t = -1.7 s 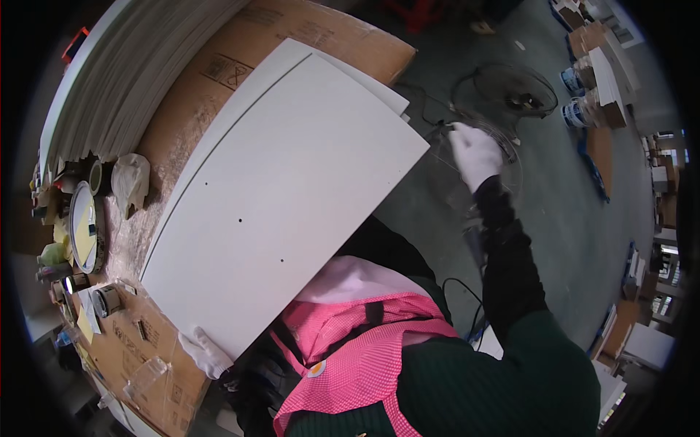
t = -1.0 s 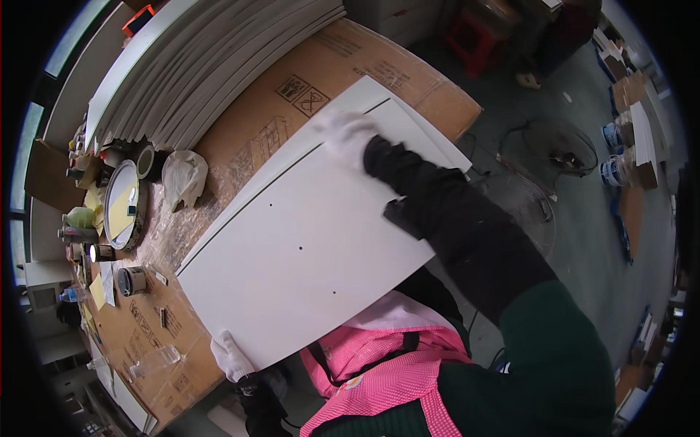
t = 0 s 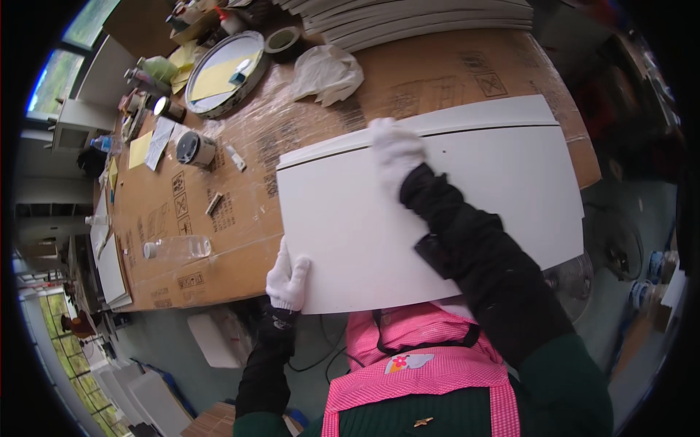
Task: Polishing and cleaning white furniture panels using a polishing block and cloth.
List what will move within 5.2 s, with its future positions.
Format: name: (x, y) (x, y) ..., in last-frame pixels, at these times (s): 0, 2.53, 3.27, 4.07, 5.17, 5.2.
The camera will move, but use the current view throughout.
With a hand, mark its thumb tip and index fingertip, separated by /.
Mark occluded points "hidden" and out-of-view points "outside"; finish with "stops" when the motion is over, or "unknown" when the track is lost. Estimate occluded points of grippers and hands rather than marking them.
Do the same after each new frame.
white panel with groove and three holes: (427, 213) (435, 210) (425, 204) (399, 207) (413, 218) (416, 218)
left hand: (303, 258)/(285, 233) (299, 260)/(290, 238) (311, 256)/(292, 224) (281, 253)/(286, 225) (294, 237)/(291, 227) (295, 237)/(292, 227)
right hand: (380, 143)/(378, 135) (391, 170)/(393, 161) (311, 208)/(302, 201) (304, 202)/(296, 198) (341, 292)/(327, 288) (342, 311)/(330, 309)

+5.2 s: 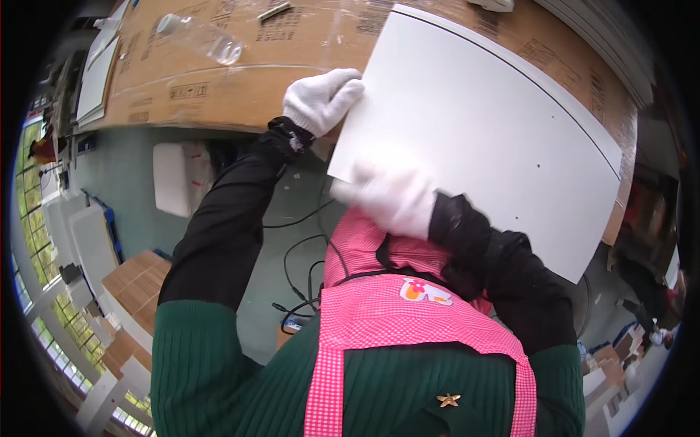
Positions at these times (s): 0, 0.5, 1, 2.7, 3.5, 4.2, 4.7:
white panel with groove and three holes: (495, 146) (502, 158) (498, 156) (507, 158) (471, 138) (480, 153) (473, 154)
metal scraper blade with black grip: hidden (541, 167) hidden hidden hidden (620, 121) hidden
left hand: (356, 87)/(353, 78) (345, 93)/(344, 80) (343, 89)/(342, 78) (336, 77)/(340, 76) (285, 9)/(285, 18) (306, 52)/(301, 70) (353, 78)/(338, 61)
right hand: (366, 196)/(352, 188) (542, 189)/(548, 182) (533, 213)/(544, 203) (608, 189)/(607, 191) (615, 174)/(606, 175) (625, 125)/(626, 128) outside

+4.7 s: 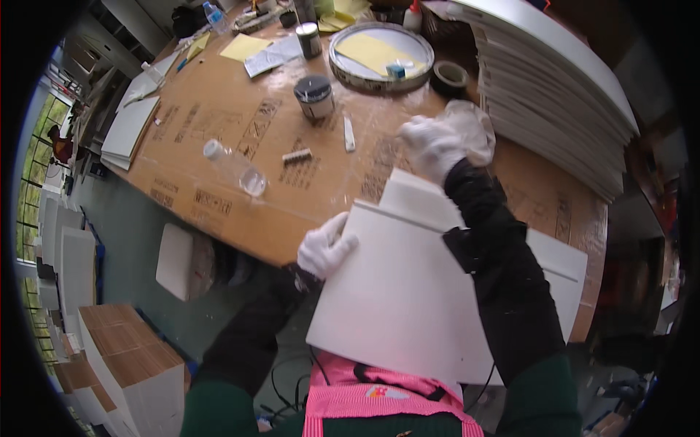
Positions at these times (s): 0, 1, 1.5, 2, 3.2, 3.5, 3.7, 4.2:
white panel with groove and three holes: (443, 300) (445, 283) (415, 289) (413, 285) (426, 292) (460, 307) (455, 307) (438, 304)
blue polishing block: (395, 71) (416, 108) (360, 169) (348, 174) (368, 177) (447, 208) (534, 246) (586, 274)
left hand: (355, 236)/(345, 215) (350, 247)/(344, 217) (354, 243)/(346, 214) (353, 241)/(347, 213) (350, 241)/(348, 217) (335, 235)/(338, 209) (327, 234)/(329, 209) (320, 224)/(321, 204)
right hand: (407, 139)/(408, 136) (435, 101)/(405, 99) (363, 181)/(362, 168) (353, 183)/(351, 169) (367, 187)/(371, 170) (448, 217)/(451, 207) (529, 251)/(536, 240) (585, 271)/(587, 268)

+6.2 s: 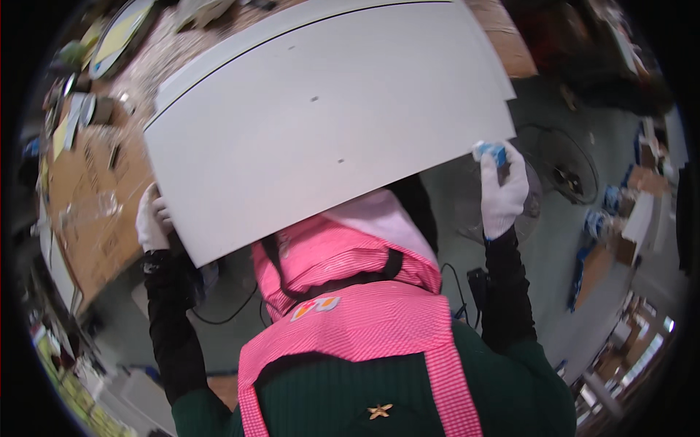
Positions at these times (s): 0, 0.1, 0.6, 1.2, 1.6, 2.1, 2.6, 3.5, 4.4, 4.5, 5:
white panel with groove and three holes: (315, 107) (330, 102) (307, 105) (309, 95) (288, 114) (285, 116) (283, 118) (337, 92) (338, 80) (343, 76) (367, 61)
blue polishing block: (491, 153) (460, 163) (447, 138) (252, 260) (254, 257) (282, 266) (283, 257) (475, 114) (412, 185) (389, 180) (445, 180)
left hand: (148, 190)/(155, 190) (161, 194)/(176, 197) (186, 219)/(214, 218) (246, 208)/(269, 217) (249, 203)/(271, 208) (251, 200)/(273, 202) (249, 203)/(272, 201) (237, 213)/(254, 215) (179, 112)/(175, 109) (192, 110)/(184, 109) (251, 168)/(238, 170)
right hand: (490, 155)/(499, 144) (460, 167)/(466, 149) (454, 140)/(443, 126) (267, 263)/(240, 252) (268, 263)/(251, 254) (293, 262)/(269, 259) (295, 255)/(267, 250) (470, 117)/(481, 101) (417, 174)/(397, 175) (400, 169)/(380, 169) (463, 168)/(454, 172)

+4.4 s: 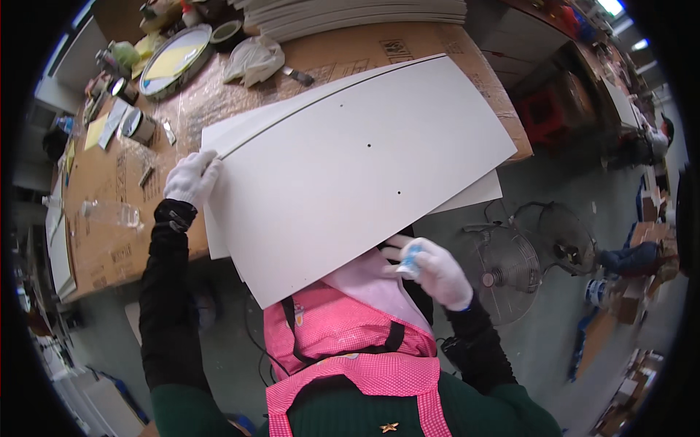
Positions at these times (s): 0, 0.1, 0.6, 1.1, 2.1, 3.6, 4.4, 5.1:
white panel with groove and three holes: (355, 164) (360, 161) (381, 150) (443, 178) outside hidden hidden hidden
plain white panel: (317, 180) (317, 180) (317, 180) (317, 180) (317, 180) (317, 180) (328, 159) (333, 158)
blue polishing block: (410, 260) (391, 255) (440, 257) (537, 293) (573, 156) (405, 79) (328, 46) (324, 53)
metal scraper blade with black grip: (299, 76) (299, 76) (299, 76) (299, 76) (299, 76) (299, 76) (271, 105) (249, 130)
left hand: (216, 163)/(212, 158) (228, 164)/(220, 160) (272, 229)/(260, 228) (410, 248)/(413, 249) (369, 35)/(371, 18) (202, 204)/(200, 198) (242, 225)/(227, 209) (242, 207)/(218, 183)
right hand: (415, 251)/(397, 251) (400, 246)/(383, 245) (456, 246)/(447, 250) (548, 296)/(540, 296) (581, 154)/(574, 150) (423, 69)/(412, 72) (308, 72)/(318, 63) (250, 147)/(247, 132)

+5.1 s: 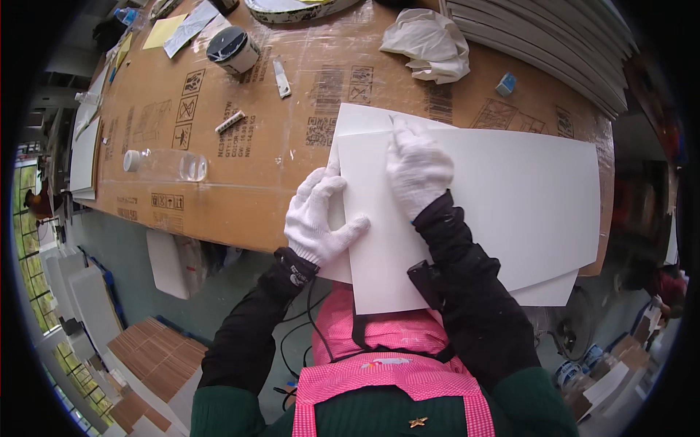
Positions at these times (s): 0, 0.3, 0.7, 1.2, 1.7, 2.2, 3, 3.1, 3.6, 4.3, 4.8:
metal scraper blade with black grip: (394, 122) (397, 131) (455, 130) (516, 133) (560, 139) hidden hidden hidden (531, 155) (534, 153) (539, 154)
left hand: (360, 220)/(341, 182) (367, 216)/(348, 177) (360, 222)/(350, 183) (360, 219)/(351, 179) (352, 222)/(347, 183) (335, 225)/(330, 186) (352, 220)/(348, 181) (343, 222)/(338, 183) (350, 220)/(344, 181) stops
right hand: (392, 149)/(392, 125) (421, 148)/(416, 134) (474, 138)/(489, 140) (427, 154)/(433, 136) (557, 154)/(564, 139) (534, 138)/(555, 150) (590, 164)/(596, 157) (551, 170)/(558, 160) (531, 165)/(535, 149) stops

